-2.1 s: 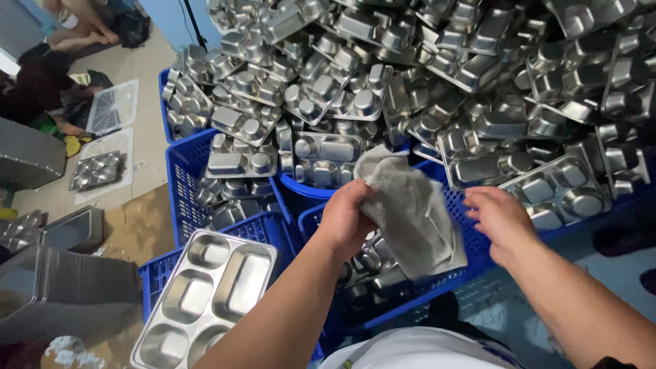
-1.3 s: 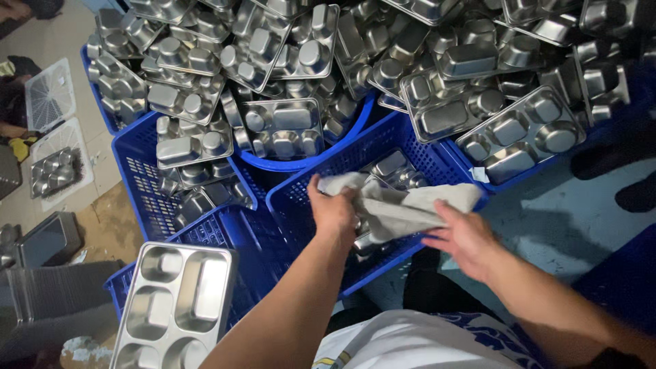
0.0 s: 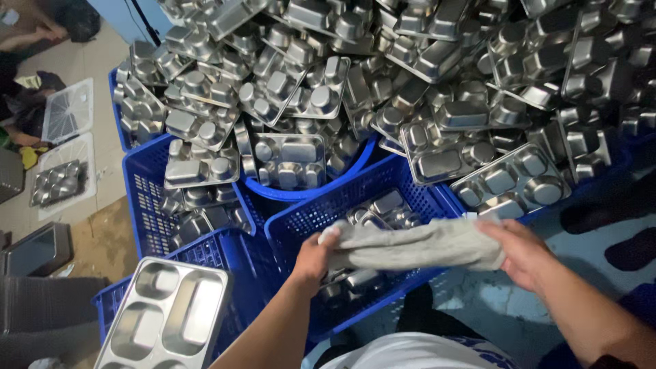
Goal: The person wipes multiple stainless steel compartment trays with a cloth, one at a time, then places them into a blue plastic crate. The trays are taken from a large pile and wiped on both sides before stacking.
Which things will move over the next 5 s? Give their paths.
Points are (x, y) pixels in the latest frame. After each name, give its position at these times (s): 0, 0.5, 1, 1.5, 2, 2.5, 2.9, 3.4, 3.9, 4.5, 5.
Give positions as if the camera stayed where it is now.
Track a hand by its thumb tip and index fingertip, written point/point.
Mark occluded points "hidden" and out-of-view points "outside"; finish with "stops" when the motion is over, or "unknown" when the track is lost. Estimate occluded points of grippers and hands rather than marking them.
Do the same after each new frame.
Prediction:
light grey cloth: (412, 246) (409, 279) (415, 280) (387, 228) (415, 218) (445, 273) (443, 278) (450, 253) (383, 138) (412, 188) (621, 79)
steel compartment tray: (369, 231) (369, 231) (369, 231) (369, 231) (369, 231) (393, 235) (387, 242) (434, 188) (331, 133) (259, 136) (516, 133)
left hand: (334, 231)/(338, 241) (343, 275)/(340, 274) (349, 267)/(335, 259) (389, 199)/(403, 209) (428, 233)/(428, 219) (396, 257)/(389, 248) (389, 274)/(384, 273) (411, 193)/(408, 171) (292, 170)/(355, 165) (258, 171)/(322, 135) (335, 198)/(293, 139)
right hand: (484, 226)/(483, 225) (481, 268)/(480, 261) (481, 264)/(482, 269) (399, 233)/(400, 237) (442, 210)/(421, 222) (466, 275)/(449, 269) (466, 280)/(449, 274) (450, 233)/(421, 226) (368, 189)/(378, 109) (453, 199)/(432, 164) (555, 76)/(518, 85)

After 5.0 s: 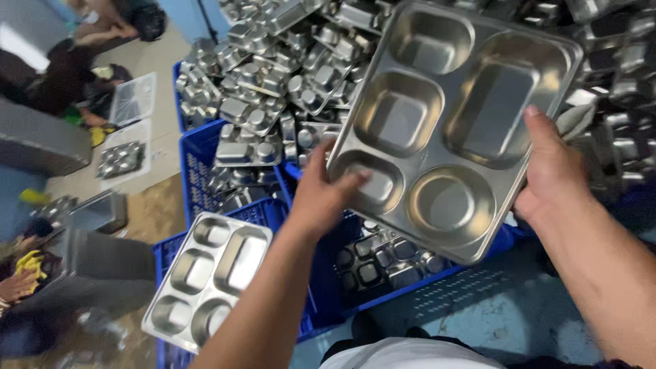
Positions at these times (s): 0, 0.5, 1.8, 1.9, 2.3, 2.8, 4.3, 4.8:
light grey cloth: (574, 115) (520, 88) (384, 182) (396, 176) (402, 192) (407, 192) (256, 312) (301, 314)
steel compartment tray: (453, 128) (403, 127) (428, 195) (418, 221) (422, 245) (425, 227) (250, 268) (232, 283)
left hand: (364, 173)/(340, 132) (304, 173)/(334, 150) (351, 155)/(389, 156) (359, 158)/(387, 162) (384, 157)/(391, 160) (359, 166)/(379, 165) (195, 278)/(212, 260) (245, 298)/(232, 278)
right hand: (526, 108)/(507, 112) (482, 101)/(508, 93) (382, 189)/(388, 183) (386, 192)/(389, 182) (413, 152)/(396, 176) (410, 244)/(397, 188) (255, 307)/(253, 292) (317, 303)/(307, 295)

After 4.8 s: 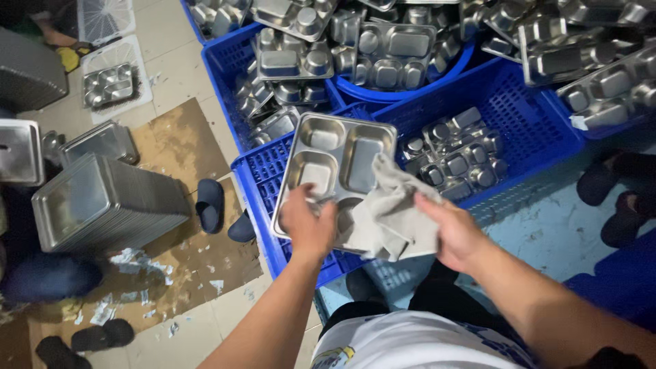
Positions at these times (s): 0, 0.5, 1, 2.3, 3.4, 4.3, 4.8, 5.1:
light grey cloth: (396, 213) (467, 227) (531, 196) (557, 194) outside outside outside outside
steel compartment tray: (336, 179) (346, 204) stops
steel compartment tray: (459, 166) (459, 166) (459, 166) (435, 144) (619, 90) outside outside outside
left hand: (332, 202)/(313, 183) (447, 172)/(456, 173) (571, 241)/(578, 225) (456, 141)/(442, 133) outside/(653, 60) outside outside outside
right hand: (418, 200)/(398, 195) (505, 191)/(464, 200) (566, 195)/(525, 205) (589, 195)/(560, 199) (630, 175)/(615, 148) outside outside outside

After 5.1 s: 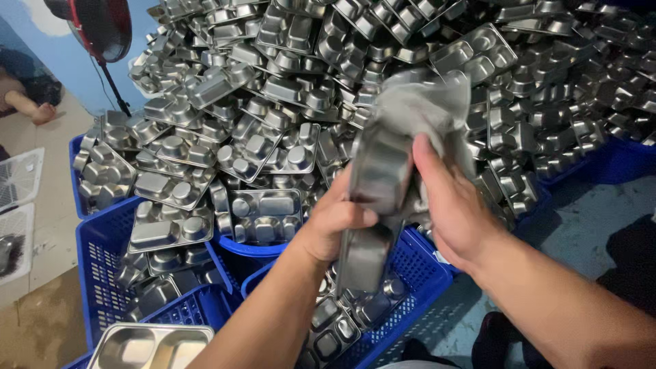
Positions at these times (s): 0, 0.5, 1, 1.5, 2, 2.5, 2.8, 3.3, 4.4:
light grey cloth: (430, 113) (470, 195) (470, 207) (400, 259) (313, 237) (305, 286) (298, 324) (287, 312) (315, 362)
steel compartment tray: (379, 200) (337, 177) (373, 190) (338, 185) (252, 290) (261, 322) (249, 357) (243, 345) (240, 328)
left hand: (363, 216)/(393, 167) (247, 172)/(285, 135) (368, 285)/(422, 202) (244, 212)/(275, 191) (188, 336)/(208, 315) (264, 368)/(233, 315) outside/(244, 313) outside/(236, 309) (227, 344)/(223, 311)
right hand: (442, 140)/(426, 129) (468, 156)/(439, 160) (441, 187)/(418, 201) (388, 229)/(385, 231) (314, 269)/(324, 228) (289, 325)/(283, 318) (271, 356)/(266, 353) (265, 325)/(265, 323) (281, 357)/(288, 352)

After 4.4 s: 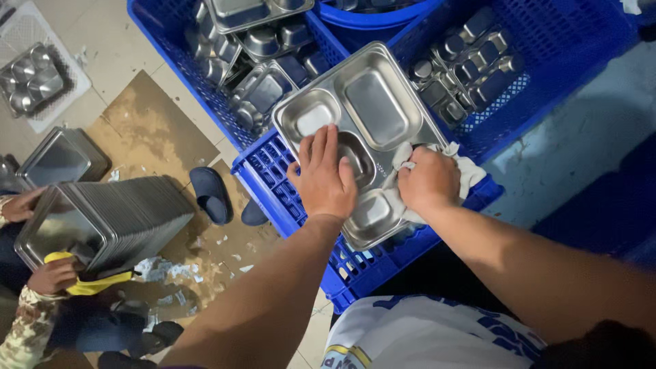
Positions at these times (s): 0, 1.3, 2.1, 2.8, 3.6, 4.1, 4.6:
light grey cloth: (446, 174) (592, 150) (631, 175) outside outside (648, 56) (569, 104)
steel compartment tray: (361, 144) (356, 116) stops
left hand: (345, 163)/(332, 127) (485, 133)/(482, 113) (620, 147)/(613, 134) outside outside outside (512, 77)/(498, 79)
right hand: (401, 172)/(407, 166) outside/(620, 98) outside/(655, 153) outside outside outside (653, 107)/(628, 126)

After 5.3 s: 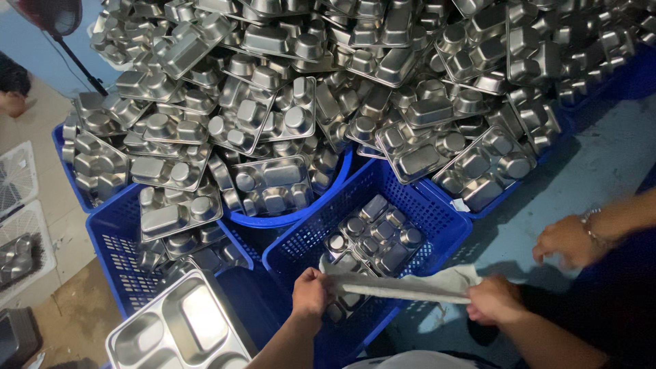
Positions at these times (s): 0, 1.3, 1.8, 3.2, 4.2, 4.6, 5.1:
light grey cloth: (402, 286) (441, 278) (454, 241) (460, 251) (478, 249) (422, 172) (477, 165)
steel compartment tray: (371, 241) (371, 241) (371, 241) (338, 234) (380, 223) (390, 220) (422, 223)
left hand: (326, 277)/(325, 281) (370, 307)/(372, 304) (417, 257)/(413, 274) (361, 253)/(356, 250) (392, 265)/(391, 239) (379, 184)/(439, 182) (420, 176)/(454, 158)
right hand: (471, 289)/(470, 300) (493, 233)/(482, 238) (468, 224)/(468, 231) (482, 245)/(462, 248) (481, 236)/(457, 239) (427, 208)/(421, 224) (473, 204)/(472, 133)

